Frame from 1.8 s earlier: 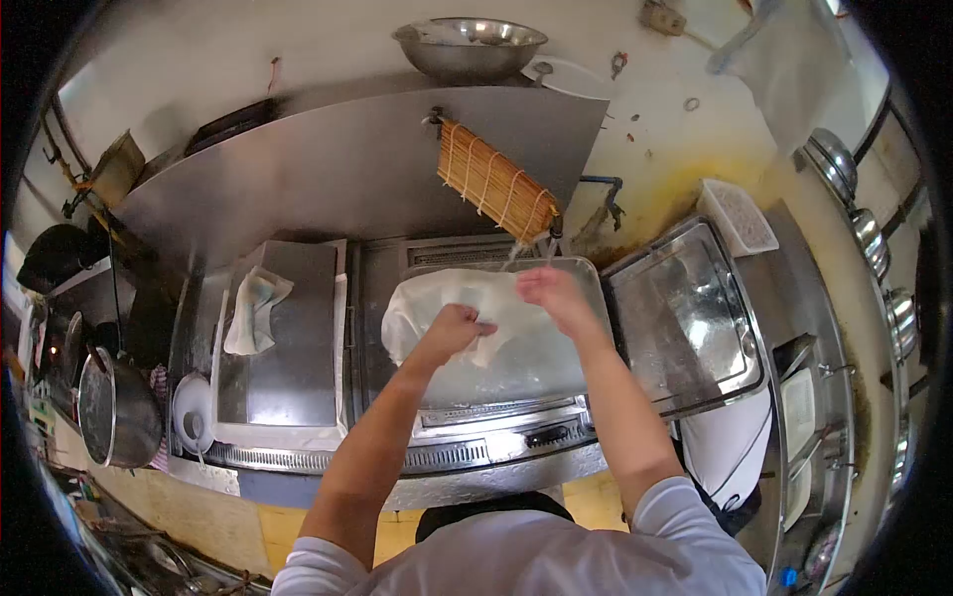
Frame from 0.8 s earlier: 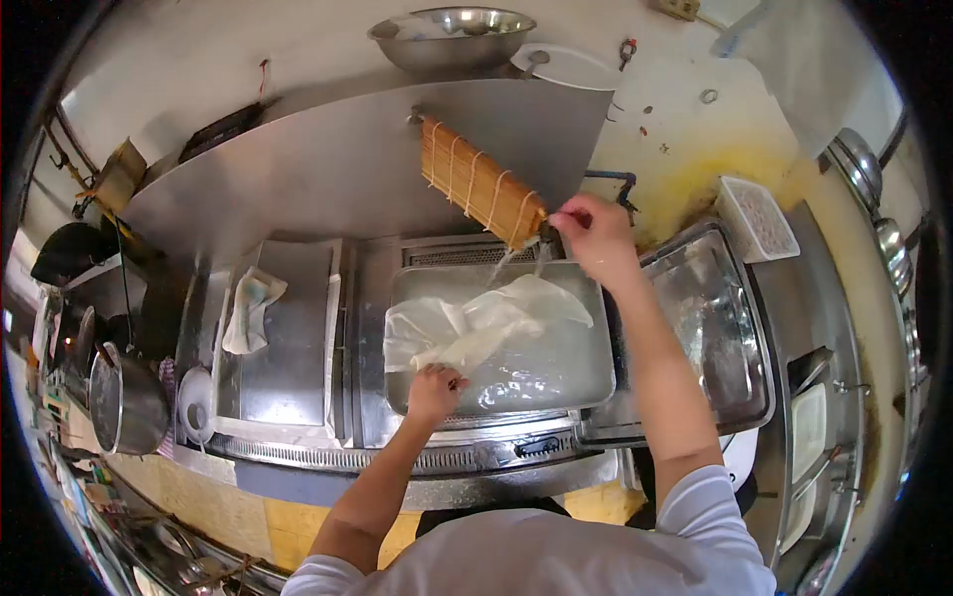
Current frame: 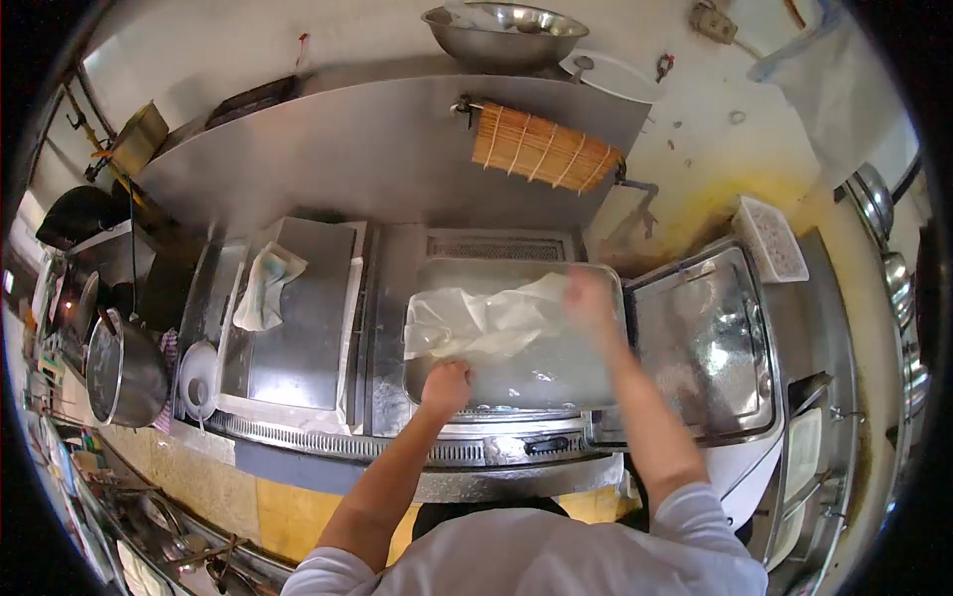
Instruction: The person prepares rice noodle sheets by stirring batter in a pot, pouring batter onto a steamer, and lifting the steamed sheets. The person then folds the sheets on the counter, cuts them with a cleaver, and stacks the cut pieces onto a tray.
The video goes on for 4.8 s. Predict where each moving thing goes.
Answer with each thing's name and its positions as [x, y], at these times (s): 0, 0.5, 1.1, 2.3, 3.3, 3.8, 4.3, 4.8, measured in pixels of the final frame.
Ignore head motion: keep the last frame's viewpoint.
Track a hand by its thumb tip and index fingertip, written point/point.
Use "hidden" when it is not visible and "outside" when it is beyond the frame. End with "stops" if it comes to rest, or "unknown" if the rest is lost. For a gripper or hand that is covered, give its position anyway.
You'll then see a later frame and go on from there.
white steaming cloth: [484, 320] [493, 350] [465, 337] [473, 341] [486, 363] [491, 377] [487, 378] [475, 350]
left hand: [468, 376]/[468, 373] [489, 299]/[505, 285] [441, 292]/[463, 271] [401, 299]/[414, 280] [461, 298]/[480, 277] [462, 319]/[477, 300] [461, 318]/[475, 299] [332, 311]/[332, 316]
right hand: [568, 293]/[567, 276] [501, 318]/[487, 308] [479, 322]/[469, 309] [540, 316]/[535, 306] [501, 331]/[492, 331] [486, 327]/[475, 316] [487, 331]/[474, 323] [618, 325]/[612, 321]

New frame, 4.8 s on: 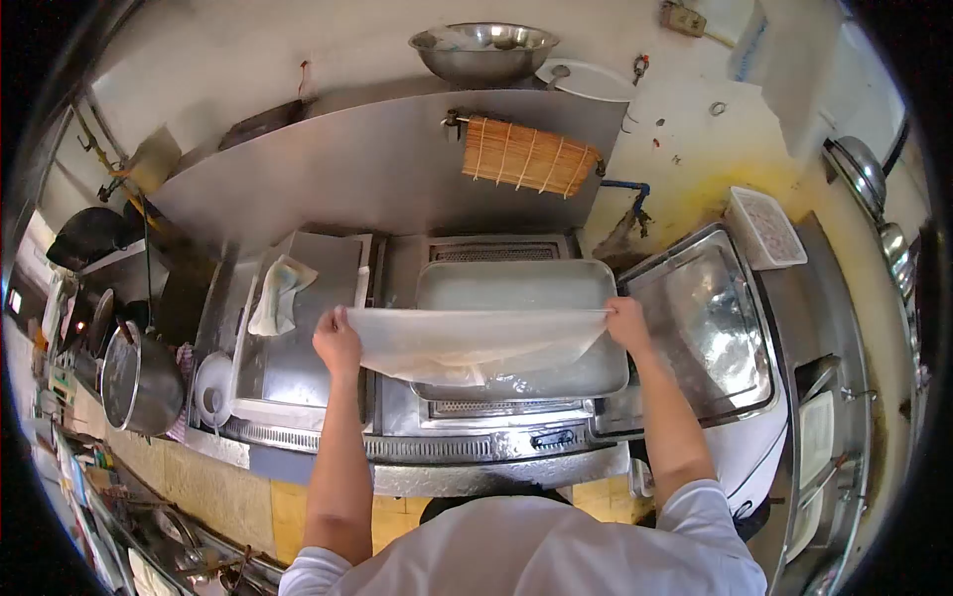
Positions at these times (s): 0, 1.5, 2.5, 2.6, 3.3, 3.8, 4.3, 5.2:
white steaming cloth: [474, 341] [463, 348] [486, 365] [476, 363] [456, 356] [472, 369] [456, 328] [480, 363]
left hand: [341, 310]/[341, 315] [387, 307]/[393, 300] [455, 324]/[470, 306] [447, 312]/[460, 297] [364, 308]/[363, 313] [501, 330]/[497, 314] [416, 240]/[430, 220] [463, 377]/[457, 375]
right hand: [611, 313]/[604, 310] [540, 337]/[539, 336] [494, 318]/[479, 308] [485, 333]/[474, 330] [550, 343]/[544, 346] [510, 312]/[502, 308] [510, 333]/[500, 330] [537, 366]/[539, 363]

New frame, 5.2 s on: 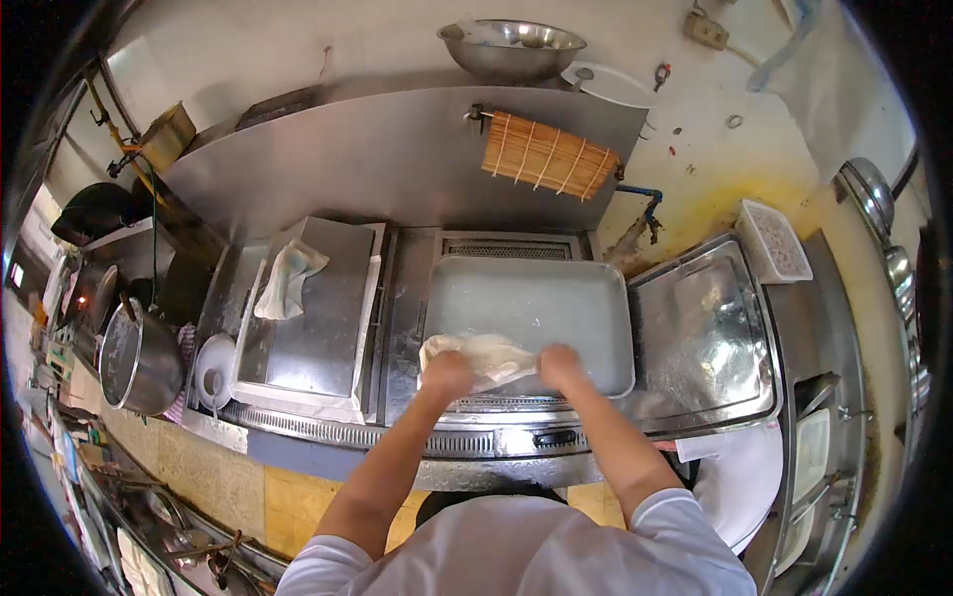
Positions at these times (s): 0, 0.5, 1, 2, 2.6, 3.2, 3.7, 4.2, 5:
white steaming cloth: [488, 359] [485, 332] [478, 342] [514, 362] [511, 305] [544, 314] [533, 314] [504, 312] [500, 312]
left hand: [470, 372]/[464, 370] [404, 266]/[414, 244] [403, 302]/[412, 278] [520, 345]/[509, 353] [371, 276]/[358, 284] [456, 248]/[455, 252] [467, 343]/[469, 336] [460, 354]/[462, 345] [461, 353]/[461, 347]
right hand: [545, 364]/[546, 362] [560, 330]/[556, 325] [542, 329]/[532, 326] [559, 281]/[562, 284] [755, 232]/[746, 235] [654, 259]/[658, 257] [580, 349]/[580, 337] [485, 265]/[488, 257] [488, 263]/[490, 257]

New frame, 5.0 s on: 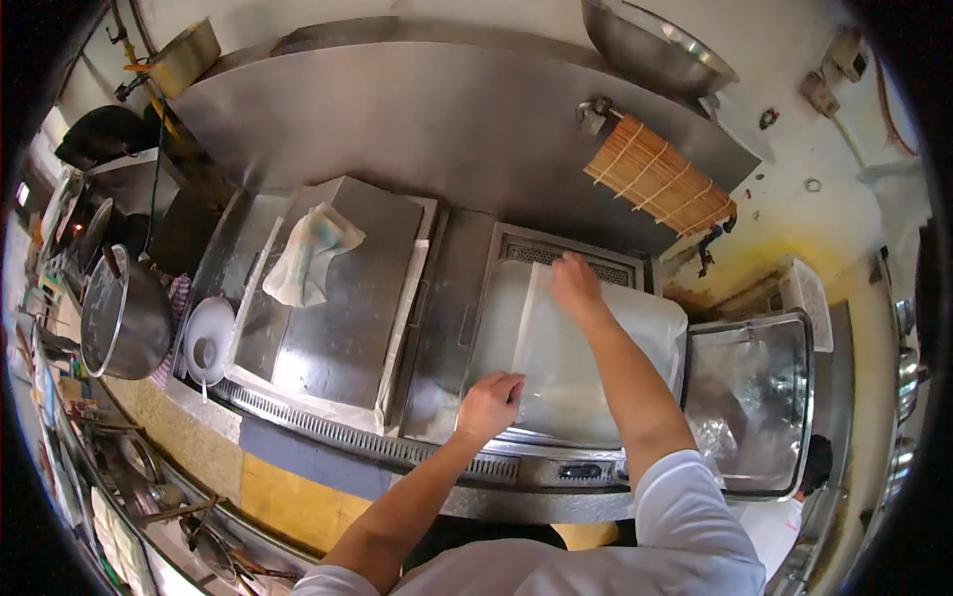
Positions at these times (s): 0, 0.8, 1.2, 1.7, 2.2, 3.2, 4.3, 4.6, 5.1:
white steaming cloth: [578, 353] [582, 354] [579, 350] [588, 356] [597, 363] [596, 452] hidden hidden hidden
left hand: [519, 387]/[521, 381] [513, 391]/[516, 382] [516, 385]/[518, 378] [518, 386]/[519, 379] [509, 385]/[512, 375] [436, 546]/[428, 544] outside outside outside
right hand: [556, 278]/[559, 271] [574, 292]/[580, 279] [566, 279]/[568, 273] [572, 291]/[573, 289] [568, 432]/[565, 426] [448, 548]/[442, 531] outside outside outside

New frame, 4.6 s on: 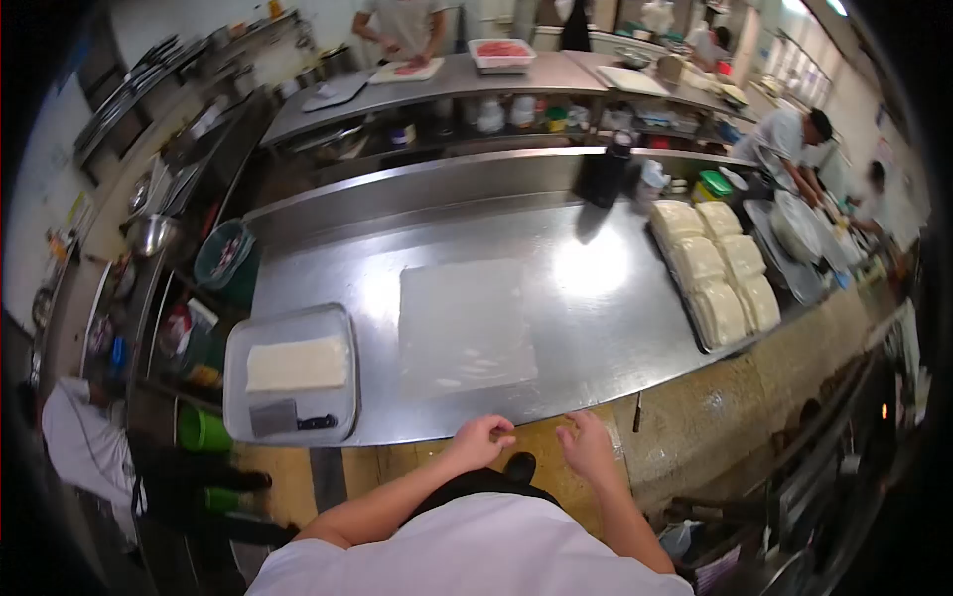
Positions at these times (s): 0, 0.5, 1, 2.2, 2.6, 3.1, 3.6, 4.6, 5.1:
translucent rice noodle sheet: [466, 326] [466, 326] [466, 326] [457, 322] [464, 328] [461, 322] [463, 338] [468, 338] [464, 349]
left hand: [511, 441]/[508, 429] [418, 315]/[414, 315] [405, 268]/[400, 264] [408, 262]/[403, 264] [410, 268]/[404, 269] [408, 270]/[404, 272] [399, 345]/[399, 339] [408, 304]/[404, 301] [414, 307]/[407, 308]
right hand: [562, 428]/[570, 418] [533, 371]/[538, 362] [489, 335]/[494, 328] [447, 264]/[444, 270] [509, 263]/[505, 264] [513, 256]/[513, 260] [504, 324]/[505, 310] [415, 318]/[419, 296] [451, 310]/[446, 314]

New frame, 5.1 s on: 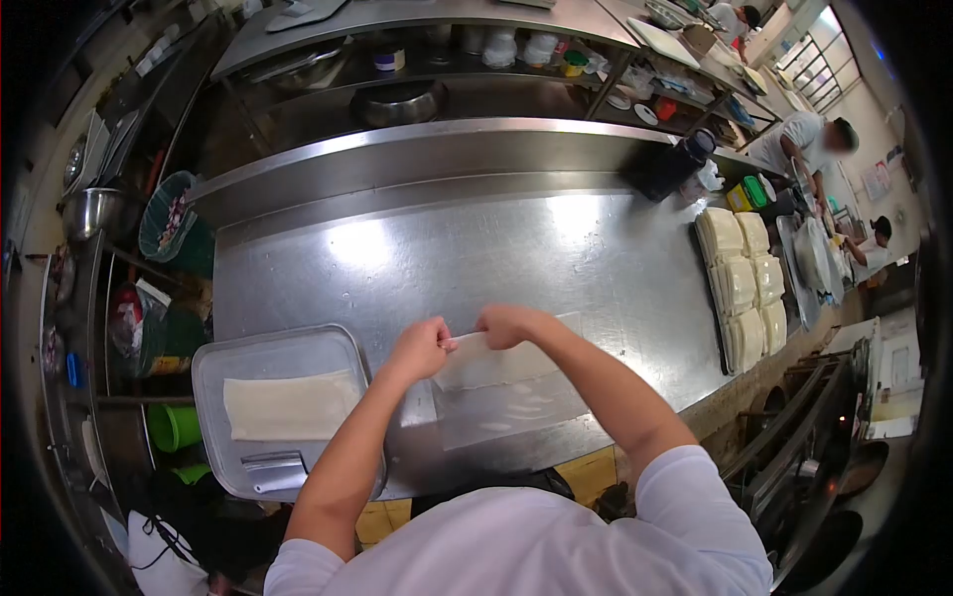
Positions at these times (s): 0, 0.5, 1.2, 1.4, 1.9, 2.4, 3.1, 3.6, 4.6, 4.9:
translucent rice noodle sheet: [509, 383] [511, 379] [526, 416] [524, 427] [523, 429] [523, 427] [661, 471] [570, 471] [275, 415] [272, 414]
left hand: [455, 344]/[443, 341] [452, 350]/[440, 344] [462, 453]/[459, 441] [463, 485]/[457, 471] [440, 439]/[428, 426] [462, 435]/[451, 435] [668, 451]/[660, 450] [603, 501]/[581, 500] [209, 398]/[212, 402] [208, 396]/[211, 398]
right hand: [496, 339]/[485, 339] [576, 327]/[571, 328] [607, 411]/[600, 408] [597, 446]/[591, 437] [453, 423]/[454, 411] [526, 453]/[525, 441] [618, 448]/[617, 440] [611, 455]/[595, 441] [329, 409]/[325, 398] [321, 409]/[318, 399]

